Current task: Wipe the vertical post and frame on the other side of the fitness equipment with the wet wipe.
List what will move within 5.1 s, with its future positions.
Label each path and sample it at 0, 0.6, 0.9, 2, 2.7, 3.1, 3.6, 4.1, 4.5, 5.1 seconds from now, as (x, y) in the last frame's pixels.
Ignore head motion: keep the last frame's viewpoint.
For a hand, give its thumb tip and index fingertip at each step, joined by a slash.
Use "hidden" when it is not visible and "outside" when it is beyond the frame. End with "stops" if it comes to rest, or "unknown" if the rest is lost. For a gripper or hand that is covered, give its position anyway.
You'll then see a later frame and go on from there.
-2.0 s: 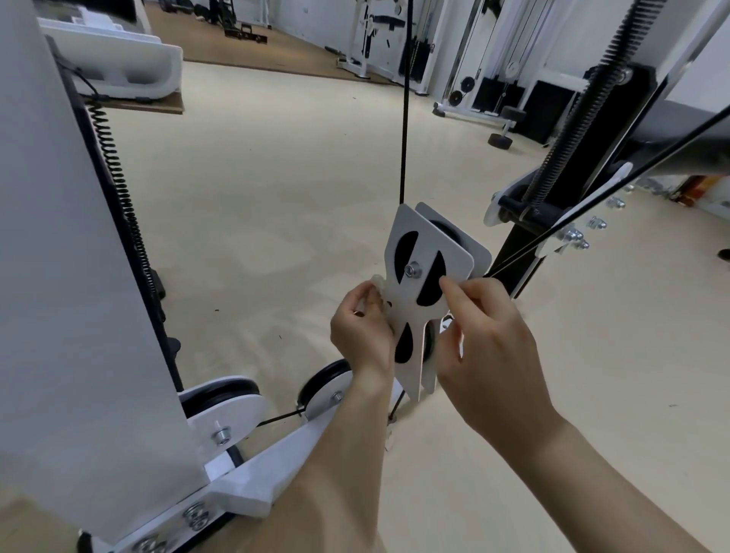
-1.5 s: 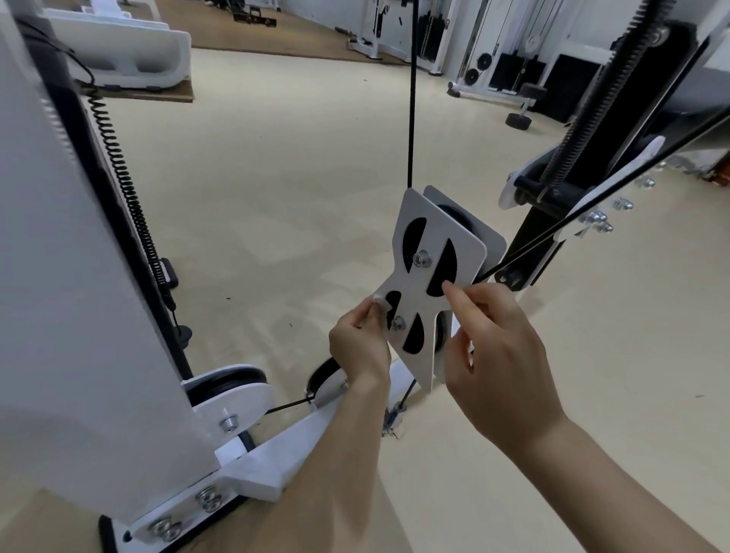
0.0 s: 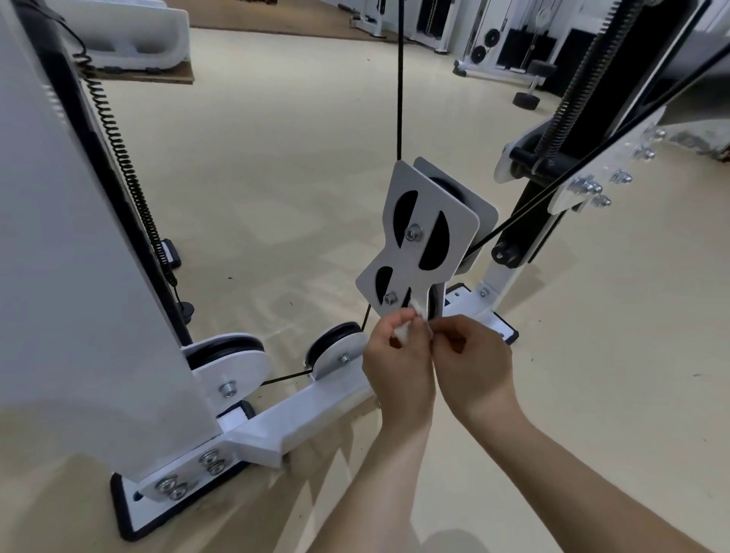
white wet wipe: (411, 320) (406, 292) (425, 273) (436, 181) (417, 223) (401, 269) (392, 243) (437, 275) (372, 259) (361, 273)
white double pulley block: (420, 253) (423, 253) (429, 248) (445, 241) (430, 237) (441, 248) (441, 253) (439, 252) (426, 257) (423, 264)
left hand: (418, 319)/(418, 313) (408, 271)/(409, 265) (429, 276)/(427, 250) (417, 198)/(427, 186) (404, 238)/(415, 225) (394, 279)/(404, 268) (381, 262)/(400, 251) (435, 287)/(434, 278) (373, 272)/(375, 269) (363, 283)/(366, 278)
right hand: (442, 333)/(421, 328) (447, 323)/(430, 300) (485, 300)/(462, 249) (484, 252)/(472, 199) (454, 272)/(459, 193) (448, 295)/(456, 234) (446, 341)/(426, 324) (440, 354)/(427, 351) (427, 374)/(413, 378) (409, 385)/(399, 342)

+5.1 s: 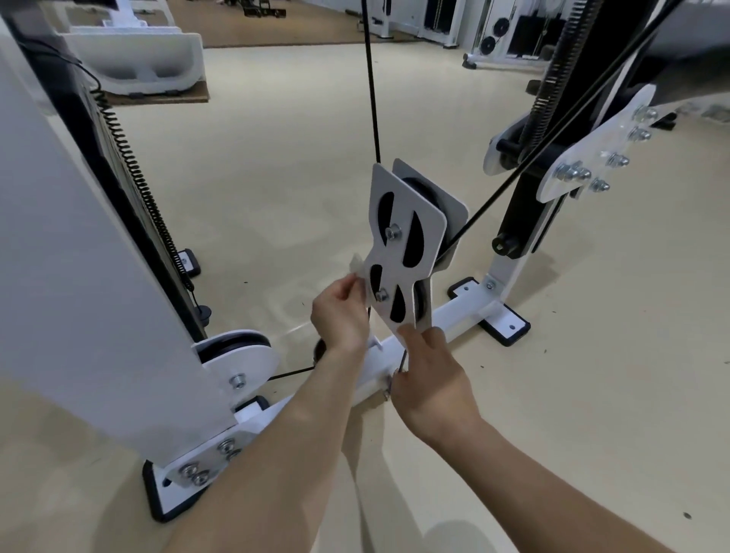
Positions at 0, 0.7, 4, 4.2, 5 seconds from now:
white wet wipe: (358, 269) (283, 361) hidden (39, 323) (145, 431)
white double pulley block: (406, 257) (433, 269) stops
left hand: (360, 279)/(364, 274) (276, 327)/(280, 322) unknown
right hand: (404, 373)/(394, 333) (262, 315)/(276, 343) unknown

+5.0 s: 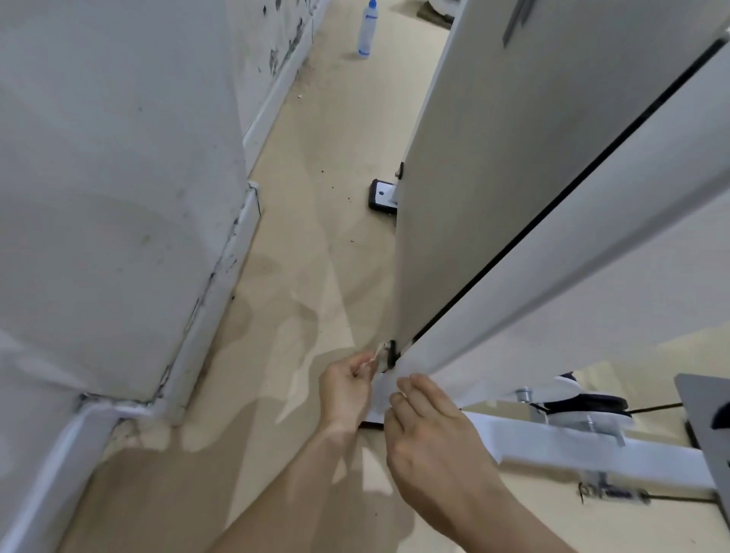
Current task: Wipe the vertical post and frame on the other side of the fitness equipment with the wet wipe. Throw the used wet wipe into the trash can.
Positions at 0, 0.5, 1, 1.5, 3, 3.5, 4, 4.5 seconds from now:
white wet wipe: (378, 355) (373, 380) (368, 404) (388, 431) hidden hidden hidden hidden
left hand: (374, 362)/(385, 364) (359, 388)/(368, 359) (358, 408)/(367, 401) (365, 467)/(381, 453) unknown
right hand: (410, 442)/(410, 435) (410, 478)/(400, 468) (400, 516)/(389, 507) (389, 544)/(379, 530) unknown

